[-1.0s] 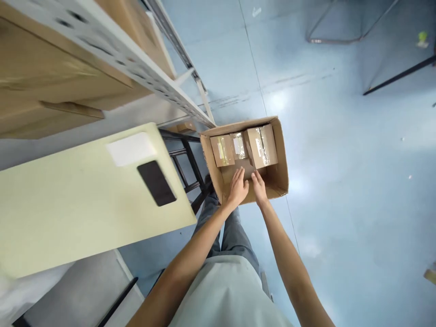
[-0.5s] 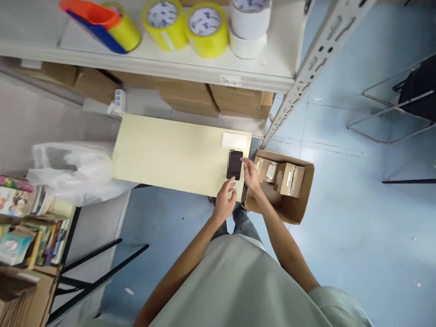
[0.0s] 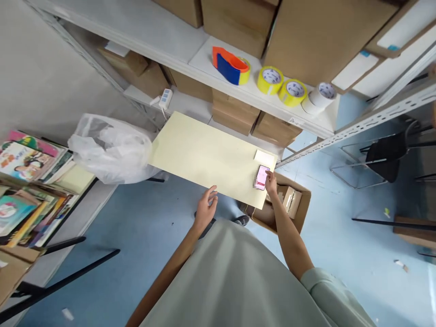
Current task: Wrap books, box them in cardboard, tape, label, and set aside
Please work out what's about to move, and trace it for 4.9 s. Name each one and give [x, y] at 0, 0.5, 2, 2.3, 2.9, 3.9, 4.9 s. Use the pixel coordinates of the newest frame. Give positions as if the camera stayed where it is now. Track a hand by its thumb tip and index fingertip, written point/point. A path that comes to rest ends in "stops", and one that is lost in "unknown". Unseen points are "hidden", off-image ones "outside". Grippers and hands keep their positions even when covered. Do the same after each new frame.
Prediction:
small teal book: [12, 214] [12, 214] [16, 220] [21, 220] outside [81, 156] [183, 137]
left hand: [215, 196]/[216, 188] [126, 192]/[132, 185] outside outside outside [37, 137]/[51, 124] [173, 134]/[176, 136]
right hand: [267, 175]/[265, 172] [189, 163]/[192, 159] [16, 211]/[20, 212] [18, 212]/[21, 212] outside/[15, 206] [71, 168]/[97, 171] [187, 138]/[193, 140]

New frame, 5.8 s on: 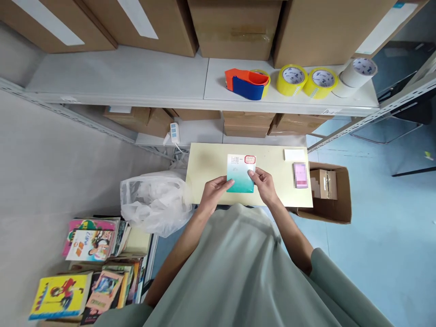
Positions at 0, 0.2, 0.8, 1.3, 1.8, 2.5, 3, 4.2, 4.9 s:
small teal book: [240, 174] [240, 172] [238, 175] [234, 176] [232, 177] [235, 178] [235, 179] [213, 168] [198, 152]
left hand: [235, 181]/[236, 178] [234, 178]/[235, 175] [234, 180]/[231, 174] [227, 183]/[223, 173] [220, 182]/[218, 179] [224, 186]/[222, 176] [227, 177]/[220, 186] [203, 174]/[203, 168] [169, 201]/[171, 197]
right hand: [248, 171]/[242, 171] [248, 169]/[243, 169] [242, 175]/[239, 177] [242, 179]/[239, 169] [241, 182]/[242, 178] [242, 185]/[239, 174] [242, 177]/[253, 189] [208, 174]/[212, 165] [195, 183]/[200, 181]

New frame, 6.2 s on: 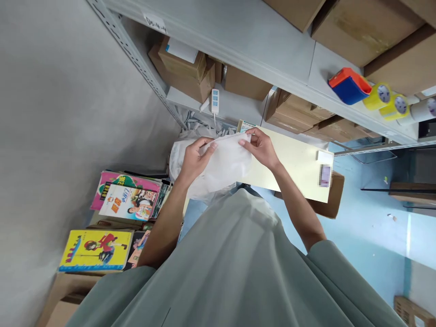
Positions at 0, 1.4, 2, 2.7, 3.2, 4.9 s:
white wrapping sheet: [223, 163] [300, 159] [288, 167] [284, 165] stops
left hand: [218, 143]/[215, 146] [271, 146]/[263, 148] [264, 156]/[261, 152] [276, 167]/[272, 157] [278, 165]/[276, 154] unknown
right hand: [238, 143]/[242, 138] [324, 167]/[319, 169] [310, 171]/[309, 172] [291, 170]/[293, 162] [282, 163]/[285, 155] [301, 178]/[302, 173]

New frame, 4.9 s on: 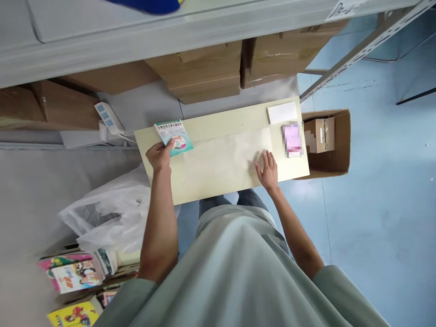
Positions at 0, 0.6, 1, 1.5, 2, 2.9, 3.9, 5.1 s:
small teal book: hidden [250, 150] [241, 154] [239, 154] [237, 150] [235, 153] [216, 159] [232, 151]
white wrapping sheet: [221, 162] [221, 162] [218, 160] [216, 158] [215, 156] [209, 158] [203, 162] [221, 155]
right hand: [256, 164]/[261, 152] [264, 163]/[263, 154] [260, 155]/[263, 156] [254, 157]/[256, 159] [240, 161]/[236, 155] [247, 151]/[232, 146] [214, 149]/[215, 140] [240, 156]/[244, 152]

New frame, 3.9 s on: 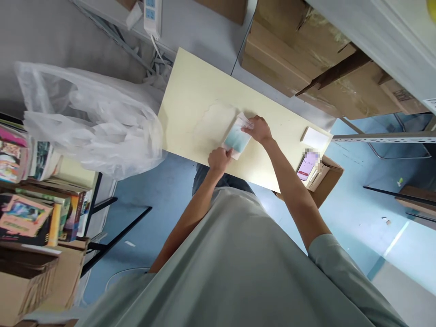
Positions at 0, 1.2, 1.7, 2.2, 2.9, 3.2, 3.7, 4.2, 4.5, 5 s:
small teal book: [238, 138] [257, 141] [240, 134] [234, 135] [217, 121] [194, 94] stops
white wrapping sheet: [225, 132] [247, 138] [239, 132] [234, 133] [217, 120] [194, 94] stops
foldable brown cardboard box: [12, 296] [12, 296] [12, 296] [12, 296] [12, 296] [12, 296] [12, 296] [12, 296] [12, 296] outside
left hand: [234, 144]/[229, 155] [247, 149]/[250, 132] [223, 147]/[230, 132] [221, 147]/[217, 137] [208, 130]/[207, 128] [185, 103]/[185, 102] [159, 143]/[162, 138] [88, 219]/[96, 209] [33, 269]/[32, 258] [28, 286]/outside
right hand: [241, 128]/[246, 121] [262, 149]/[265, 149] [233, 150]/[229, 142] [233, 142]/[234, 138] [224, 131]/[225, 128] [202, 105]/[204, 102] [205, 137]/[207, 132] [181, 188]/[184, 177] [137, 227]/[144, 212] [64, 293]/[76, 270]

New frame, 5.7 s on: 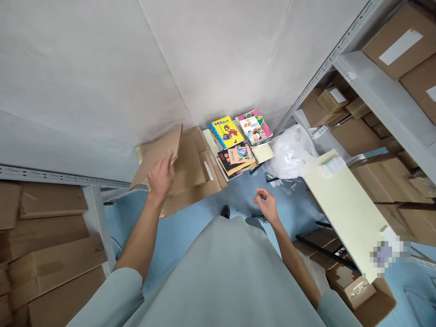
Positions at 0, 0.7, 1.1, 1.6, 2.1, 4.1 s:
foldable brown cardboard box: [158, 156] [294, 179] [346, 196] [370, 198] [374, 197] [363, 207]
left hand: [174, 161]/[174, 153] [296, 143]/[286, 147] [366, 170]/[348, 166] [393, 179]/[378, 168] unknown
right hand: [256, 197]/[255, 191] [351, 194]/[341, 189] [408, 221]/[393, 219] [416, 217]/[417, 217] [414, 215]/[404, 217] [397, 224]/[402, 216]

